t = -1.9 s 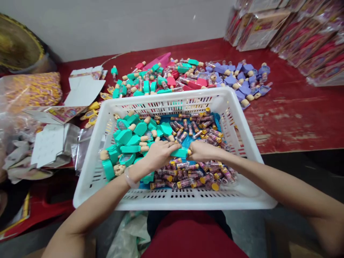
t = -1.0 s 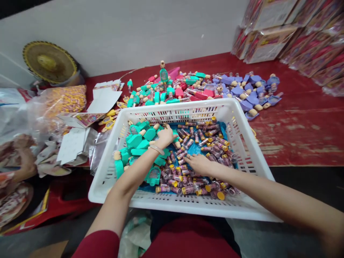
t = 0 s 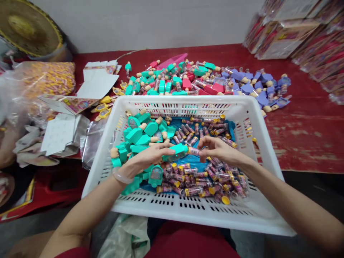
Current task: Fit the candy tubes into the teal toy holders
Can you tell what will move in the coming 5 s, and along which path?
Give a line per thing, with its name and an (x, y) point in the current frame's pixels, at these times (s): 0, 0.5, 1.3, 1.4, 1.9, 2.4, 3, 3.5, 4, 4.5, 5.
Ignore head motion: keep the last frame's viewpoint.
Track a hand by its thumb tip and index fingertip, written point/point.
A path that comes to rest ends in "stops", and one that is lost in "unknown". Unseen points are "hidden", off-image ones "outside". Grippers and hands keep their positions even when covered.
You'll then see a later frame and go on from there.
teal toy holder: (177, 151) (178, 158) (182, 168) (182, 169) (184, 171) (185, 174) (186, 177) (184, 166) (186, 168) (183, 166) (171, 153)
candy tube with yellow cap: (196, 152) (194, 157) (196, 167) (196, 167) (197, 170) (199, 172) (199, 178) (196, 163) (198, 169) (195, 167) (187, 153)
left hand: (176, 150)/(178, 149) (183, 162)/(182, 160) (188, 171)/(184, 170) (188, 171)/(184, 172) (189, 173)/(187, 172) (191, 175)/(189, 172) (193, 177)/(191, 178) (188, 164)/(186, 173) (179, 170)/(187, 164) (178, 171)/(185, 161) (176, 163)/(166, 160)
right hand: (199, 153)/(197, 149) (198, 162)/(193, 158) (197, 166)/(197, 166) (198, 165)/(198, 167) (199, 168)/(199, 168) (200, 171)/(200, 172) (200, 177)/(199, 176) (198, 160)/(196, 161) (195, 178)/(197, 179) (195, 171)/(199, 172) (202, 172)/(201, 167)

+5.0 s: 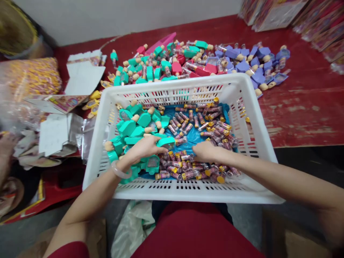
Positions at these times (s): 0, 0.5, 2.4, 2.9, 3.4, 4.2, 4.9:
teal toy holder: hidden hidden (184, 147) (184, 147) (184, 147) (181, 139) (182, 159)
left hand: (170, 150)/(161, 149) (161, 115)/(156, 114) (156, 132)/(155, 123) outside (172, 142)/(173, 133) (188, 149)/(184, 129) (188, 157)/(181, 168)

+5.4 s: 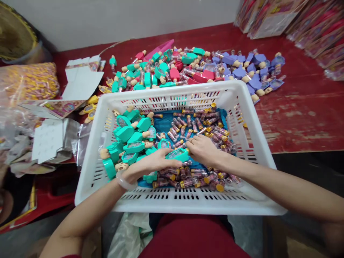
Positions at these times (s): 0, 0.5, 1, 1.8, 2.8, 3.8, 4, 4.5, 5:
teal toy holder: (177, 156) (179, 159) (176, 156) (178, 159) (179, 155) (181, 160) (181, 160) (157, 95) (171, 86)
candy tube with yellow cap: (189, 150) (192, 155) (190, 149) (191, 154) (192, 152) (193, 159) (193, 160) (171, 84) hidden
left hand: (182, 164)/(178, 156) (184, 169)/(180, 153) (184, 163)/(179, 162) (183, 167)/(179, 158) (181, 163)/(180, 154) (175, 163)/(180, 156) (174, 163)/(180, 157) (160, 108)/(155, 97) (178, 163)/(178, 153)
right hand: (190, 150)/(189, 149) (192, 154)/(193, 153) (191, 145)/(192, 146) (191, 151)/(191, 152) (193, 153)/(192, 152) (192, 165)/(194, 166) (191, 167)/(194, 167) (186, 153)/(185, 147) (192, 146)/(188, 142)

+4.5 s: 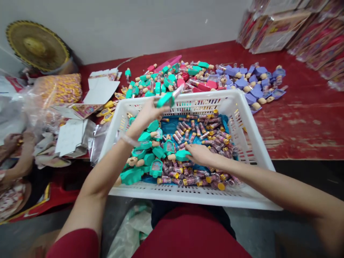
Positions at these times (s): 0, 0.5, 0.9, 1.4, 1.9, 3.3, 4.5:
teal toy holder: (166, 100) (178, 93) (190, 87) stops
teal toy holder: (183, 155) (185, 156) (171, 135) (173, 142) (171, 137) (182, 151) (186, 158)
candy tube with yellow cap: hidden hidden hidden (190, 143) (190, 132) (197, 150) (198, 156)
left hand: (169, 111)/(164, 102) (182, 162)/(182, 153) (171, 142)/(164, 143) (174, 147)/(167, 148) (171, 138)/(168, 140) (184, 154)/(181, 153) (187, 157)/(181, 162)
right hand: (189, 154)/(189, 149) (196, 147)/(192, 144) (196, 151)/(192, 148) (195, 148)/(197, 145) (194, 135)/(195, 131) (197, 150)/(198, 149) (200, 154)/(200, 155)

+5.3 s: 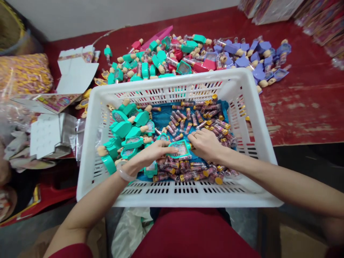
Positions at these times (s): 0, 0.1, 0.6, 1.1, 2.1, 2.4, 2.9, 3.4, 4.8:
teal toy holder: (178, 149) (177, 147) (178, 151) (179, 150) (179, 148) (158, 101) (173, 67) stops
candy tube with yellow cap: (192, 145) (191, 142) (192, 147) (193, 148) (192, 148) (174, 89) hidden hidden hidden
teal toy holder: (163, 138) (163, 138) (163, 138) (163, 138) (163, 138) (163, 138) hidden hidden (177, 131)
left hand: (181, 150)/(171, 153) (180, 149)/(171, 153) (182, 161)/(177, 148) (178, 160)/(179, 145) (173, 153)/(178, 144) (164, 111)/(160, 106) (182, 138)/(178, 137) (188, 130)/(182, 130) (179, 129)/(174, 135)
right hand: (193, 143)/(191, 142) (192, 139)/(191, 139) (195, 144)/(195, 146) (195, 150)/(195, 149) (189, 151)/(192, 151) (196, 126)/(196, 111) (196, 131)/(195, 128) (194, 129)/(195, 128) (191, 135)/(192, 132)

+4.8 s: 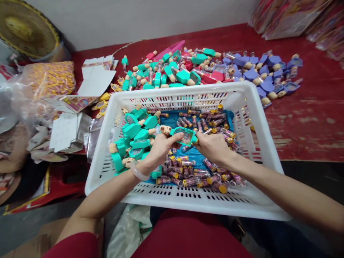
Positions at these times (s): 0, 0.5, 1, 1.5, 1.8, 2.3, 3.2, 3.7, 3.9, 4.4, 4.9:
teal toy holder: (183, 136) (179, 131) (176, 131) (177, 140) (202, 154) (206, 138) (184, 133) (176, 135) (178, 132) (212, 72) (212, 72)
candy tube with yellow cap: (196, 140) (194, 139) (194, 136) (199, 133) (219, 126) (225, 124) (200, 124) (195, 130) (197, 128) hidden hidden
teal toy holder: hidden hidden hidden hidden hidden hidden hidden hidden hidden (159, 150) (174, 147)
candy tube with yellow cap: hidden hidden hidden hidden hidden hidden hidden hidden hidden (206, 134) (195, 143)
left hand: (185, 135)/(180, 140) (180, 129)/(177, 134) (176, 130)/(173, 132) (177, 144)/(169, 148) (207, 162)/(207, 175) (215, 148)/(209, 151) (190, 143)/(185, 142) (173, 143)/(174, 131) (173, 140)/(170, 122) (157, 151)/(162, 150) (175, 142)/(179, 142)
right hand: (196, 142)/(198, 139) (189, 143)/(194, 144) (189, 141)/(192, 138) (198, 135)/(195, 128) (227, 102)/(231, 124) (231, 98)/(235, 114) (204, 115)/(202, 114) (200, 134)/(192, 125) (202, 126)/(198, 122) (206, 139)/(205, 139) (194, 147)/(192, 141)

